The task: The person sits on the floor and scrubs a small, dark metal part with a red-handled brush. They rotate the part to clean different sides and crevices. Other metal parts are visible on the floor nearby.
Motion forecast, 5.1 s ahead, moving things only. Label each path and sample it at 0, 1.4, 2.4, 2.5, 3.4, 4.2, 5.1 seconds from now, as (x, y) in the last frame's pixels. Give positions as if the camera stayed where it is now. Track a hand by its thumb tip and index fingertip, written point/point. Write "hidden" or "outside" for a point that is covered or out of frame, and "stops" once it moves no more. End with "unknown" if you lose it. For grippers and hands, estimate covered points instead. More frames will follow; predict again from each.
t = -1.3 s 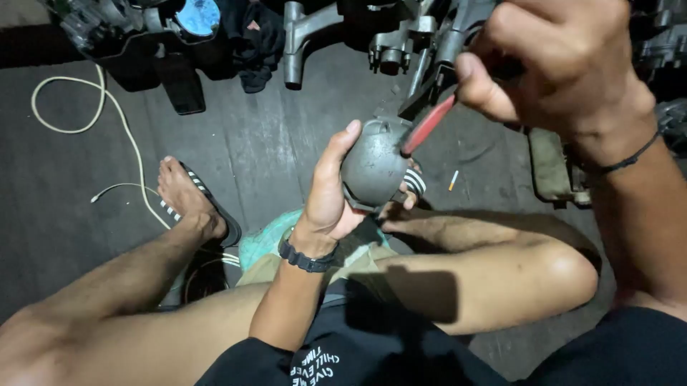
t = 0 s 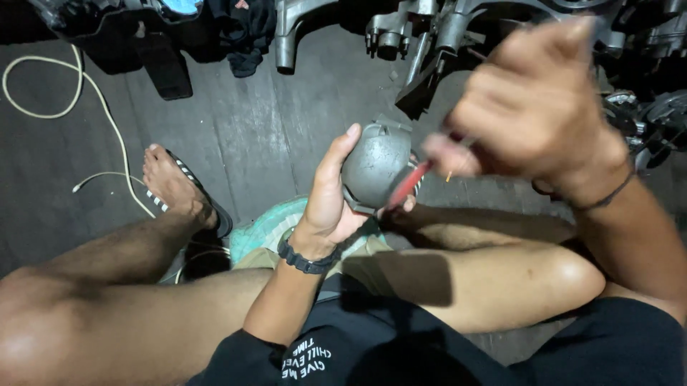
gray domed metal part: (376, 165) (377, 172) (380, 164) (378, 166) (384, 169) (374, 184) (374, 182)
red-handled brush: (423, 169) (395, 198) (420, 164) (409, 177) (443, 125) (414, 186) (408, 191)
left hand: (351, 129)/(399, 138) (358, 142)/(387, 141) (361, 138)/(387, 144) (357, 136)/(385, 139) (365, 147)/(385, 143) (353, 143)/(397, 146) (352, 141)/(396, 155)
right hand: (419, 122)/(483, 125) (387, 157)/(436, 149) (415, 119)/(466, 115) (397, 137)/(445, 128) (446, 87)/(510, 89) (430, 140)/(476, 150) (421, 135)/(471, 158)

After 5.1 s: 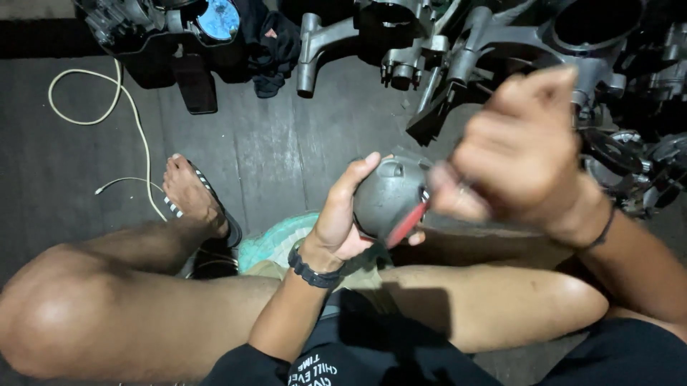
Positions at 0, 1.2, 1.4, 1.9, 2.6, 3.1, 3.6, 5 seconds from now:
gray domed metal part: (389, 197) (401, 187) (400, 186) (392, 183) (388, 188) (389, 191) stops
red-handled brush: (423, 206) (436, 196) (438, 195) (436, 191) (433, 196) (418, 208) (425, 199) (441, 178)
left hand: (370, 157)/(411, 173) (379, 150)/(423, 165) (375, 148)/(423, 166) (364, 148)/(414, 162) (362, 152)/(414, 163) (364, 157)/(405, 165) (365, 156)/(410, 163) (363, 160)/(411, 166)
right hand: (437, 154)/(484, 179) (449, 137)/(485, 155) (451, 137)/(488, 159) (446, 131)/(480, 152) (445, 136)/(484, 160) (430, 159)/(467, 172) (435, 150)/(488, 170) (452, 127)/(505, 147)

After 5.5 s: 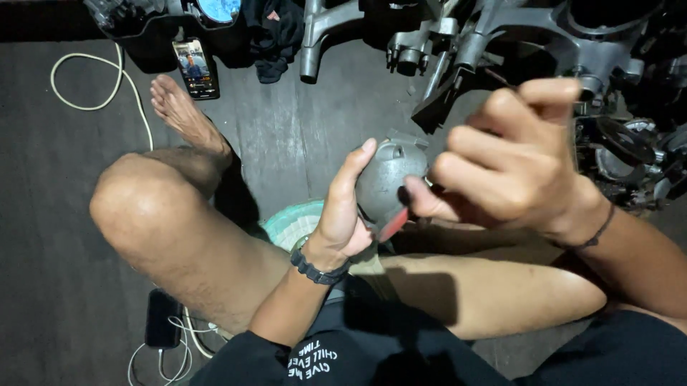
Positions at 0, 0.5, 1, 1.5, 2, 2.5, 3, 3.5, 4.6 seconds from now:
red-handled brush: (406, 213) (447, 156) (415, 199) (416, 195) (438, 164) (419, 190) (452, 145) (410, 208) (418, 204)
right hand: (409, 163)/(468, 177) (459, 95)/(513, 126) (426, 137)/(479, 161) (431, 132)/(487, 158) (450, 103)/(506, 129) (427, 132)/(474, 152) (468, 80)/(514, 113) (417, 145)/(469, 162) (429, 141)/(484, 166)

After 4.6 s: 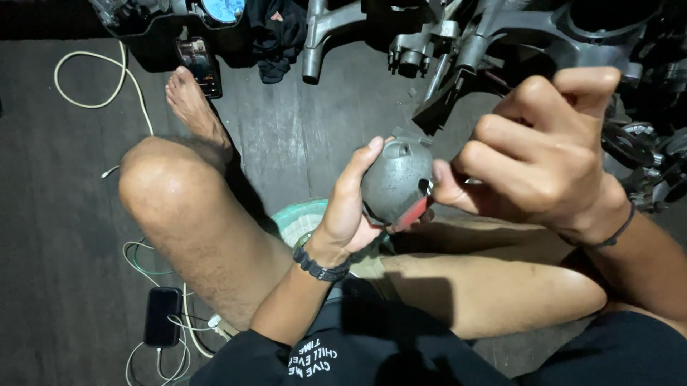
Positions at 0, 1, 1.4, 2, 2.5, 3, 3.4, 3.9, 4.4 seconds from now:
red-handled brush: (424, 202) (432, 180) (457, 142) (444, 163) (410, 207) (452, 145) (415, 203) (442, 167) (408, 209)
right hand: (437, 138)/(492, 164) (454, 117)/(513, 148) (475, 77)/(530, 113) (450, 100)/(512, 129) (420, 142)/(466, 160) (472, 85)/(520, 110) (426, 143)/(477, 160) (461, 99)/(519, 131) (417, 149)/(468, 163)

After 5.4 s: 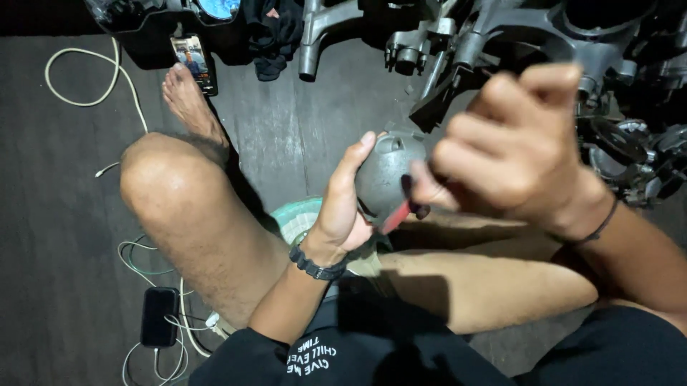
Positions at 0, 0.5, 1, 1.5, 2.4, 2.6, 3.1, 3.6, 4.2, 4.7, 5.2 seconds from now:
gray domed metal part: (389, 174) (388, 173) (386, 169) (383, 164) (377, 161) (375, 159) (376, 157) (380, 170) (381, 175) (387, 178) (389, 163)
red-handled brush: (407, 207) (441, 163) (408, 197) (415, 180) (410, 168) (425, 141) (390, 206) (440, 135) (435, 151) (409, 190) (425, 151)
left hand: (366, 136)/(406, 144) (365, 135)/(415, 141) (363, 131)/(412, 138) (351, 127)/(404, 134) (350, 121)/(408, 132) (346, 123)/(411, 128) (349, 125)/(388, 129) (357, 135)/(392, 137) (363, 152)/(406, 143) (371, 157)/(398, 158) (370, 153)/(389, 146)
right hand: (421, 135)/(470, 153) (457, 94)/(520, 128) (416, 132)/(473, 152) (438, 101)/(501, 135) (422, 96)/(469, 122) (435, 71)/(493, 95) (386, 146)/(437, 152) (453, 66)/(505, 96) (444, 82)/(488, 110) (410, 117)/(463, 147) (453, 81)/(488, 116)

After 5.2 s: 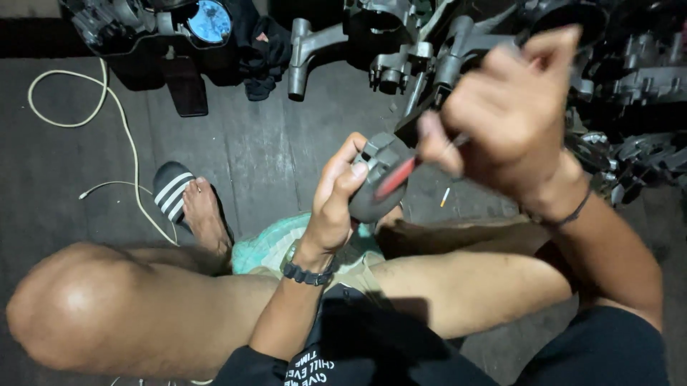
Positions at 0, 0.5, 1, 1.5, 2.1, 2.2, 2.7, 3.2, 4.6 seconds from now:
gray domed metal part: (378, 177) (375, 174) (355, 164) (345, 160) (348, 164) stops
red-handled brush: (411, 165) (417, 156) (437, 132) (405, 158) (409, 142) (409, 143) (419, 156) (414, 152) (415, 167)
left hand: (360, 168)/(377, 162) (348, 158)/(373, 154) (337, 165)/(345, 143) (334, 161)/(337, 142) (355, 164)/(348, 150) (354, 165)/(349, 149) (363, 165)/(351, 147) (365, 168)/(358, 154) (358, 166)/(356, 153)
right hand: (433, 102)/(466, 132) (435, 90)/(471, 122) (441, 119)/(496, 122) (440, 173)/(434, 147) (432, 118)/(427, 123) (431, 111)/(431, 122) (461, 148)/(456, 139) (437, 133)/(450, 130) (440, 150)/(474, 152)

